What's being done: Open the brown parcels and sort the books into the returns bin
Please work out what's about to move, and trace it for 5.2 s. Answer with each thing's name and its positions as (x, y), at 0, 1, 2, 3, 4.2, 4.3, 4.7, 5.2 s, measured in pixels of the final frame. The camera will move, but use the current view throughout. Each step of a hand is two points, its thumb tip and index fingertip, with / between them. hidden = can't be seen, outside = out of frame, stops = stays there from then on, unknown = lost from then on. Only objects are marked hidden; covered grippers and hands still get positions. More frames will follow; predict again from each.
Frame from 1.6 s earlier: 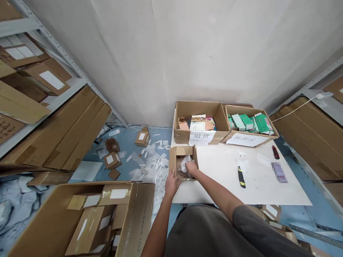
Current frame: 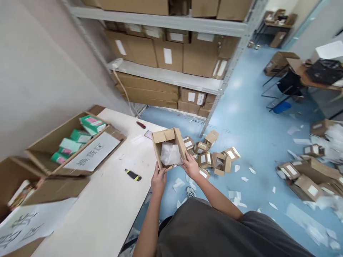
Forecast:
small open cardboard box: (169, 149) (224, 163) stops
left hand: (165, 172)/(166, 169) (161, 183)/(157, 174) unknown
right hand: (182, 165)/(181, 164) (178, 160)/(173, 153) unknown

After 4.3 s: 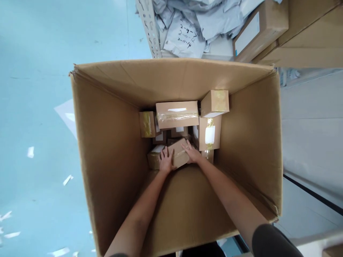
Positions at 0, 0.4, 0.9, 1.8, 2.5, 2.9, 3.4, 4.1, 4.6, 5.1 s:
taped brown parcel with white label: (178, 153) (178, 151) (179, 155) hidden outside outside outside outside outside outside
left hand: (176, 168)/(173, 150) (178, 169)/(176, 149) (170, 173)/(178, 153) unknown
right hand: (189, 164)/(181, 145) (190, 162)/(180, 144) (188, 171)/(183, 149) unknown

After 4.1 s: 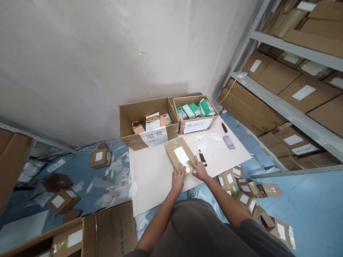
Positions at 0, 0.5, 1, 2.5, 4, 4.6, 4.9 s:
taped brown parcel with white label: (181, 156) (183, 155) (181, 152) (172, 153) (170, 158) stops
left hand: (182, 178)/(185, 166) (184, 174)/(185, 162) (171, 149)/(164, 145) (173, 170)/(163, 156) (166, 164)/(158, 150) (164, 167)/(158, 150) (164, 167)/(158, 150)
right hand: (194, 173)/(189, 160) (195, 168)/(189, 159) (183, 143)/(181, 135) unknown

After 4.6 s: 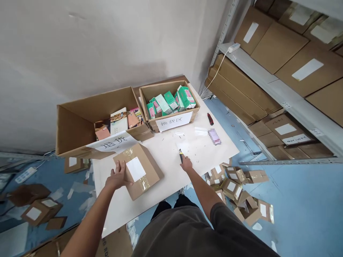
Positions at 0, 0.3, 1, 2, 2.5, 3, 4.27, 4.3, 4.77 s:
black and yellow utility knife: (182, 157) (182, 158) (125, 163) (128, 168) (131, 172) hidden (163, 181) (164, 180) (161, 166)
left hand: (132, 182)/(124, 161) (132, 183)/(124, 161) (136, 187)/(128, 162) (135, 187)/(131, 162) (135, 186)/(131, 162) (134, 187)/(130, 162) (139, 188)/(128, 168) (140, 189)/(131, 168) (146, 195)/(150, 177)
right hand: (182, 164)/(183, 155) (180, 162)/(183, 150) (135, 163)/(131, 152) (130, 168)/(133, 153) (136, 171)/(134, 156) unknown

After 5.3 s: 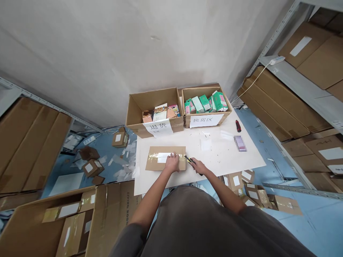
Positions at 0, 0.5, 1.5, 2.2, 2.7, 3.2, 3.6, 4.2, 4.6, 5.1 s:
taped brown parcel with white label: (166, 158) (167, 158) (166, 159) (164, 157) (173, 155) (163, 155) (160, 158) stops
black and yellow utility knife: (193, 164) (195, 170) (190, 162) (189, 158) (189, 146) (187, 150) (188, 157) (188, 169) (190, 179) (184, 168)
left hand: (179, 173)/(179, 156) (180, 173)/(180, 155) (177, 158)/(174, 147) (172, 152)/(167, 145) (166, 173)/(175, 158) (167, 172)/(171, 157) (168, 174)/(171, 159) (170, 176)/(169, 160) (171, 170)/(169, 155) (169, 161)/(167, 149)
right hand: (191, 163)/(189, 161) (193, 169)/(191, 167) (188, 164)/(188, 159) (180, 157)/(188, 153) (181, 149)/(190, 143) (180, 155)/(187, 148) unknown

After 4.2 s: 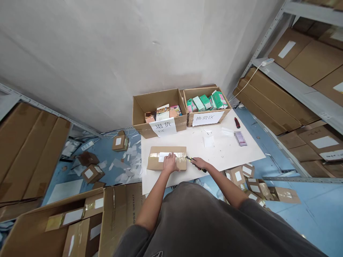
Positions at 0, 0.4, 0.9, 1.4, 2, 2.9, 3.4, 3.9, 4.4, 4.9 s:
taped brown parcel with white label: (167, 158) (167, 158) (168, 157) (167, 158) (168, 155) (178, 154) (175, 157) (174, 151) (175, 152) (176, 153)
black and yellow utility knife: (196, 163) (198, 172) (191, 163) (191, 161) (192, 155) (183, 156) (190, 162) (182, 159) (187, 157) (172, 141)
left hand: (179, 172)/(176, 156) (179, 166)/(176, 152) (176, 157)/(173, 146) (177, 158)/(174, 147) (175, 153)/(169, 147) (167, 158)/(167, 155) (171, 165)/(171, 161) unknown
right hand: (189, 162)/(193, 164) (192, 168)/(196, 172) (191, 163)/(189, 163) (192, 162)/(194, 158) (184, 156)/(191, 152) (179, 155)/(177, 151) (187, 158)/(186, 155) (178, 154)/(177, 152) (183, 153)/(183, 150) (172, 144)/(171, 137)

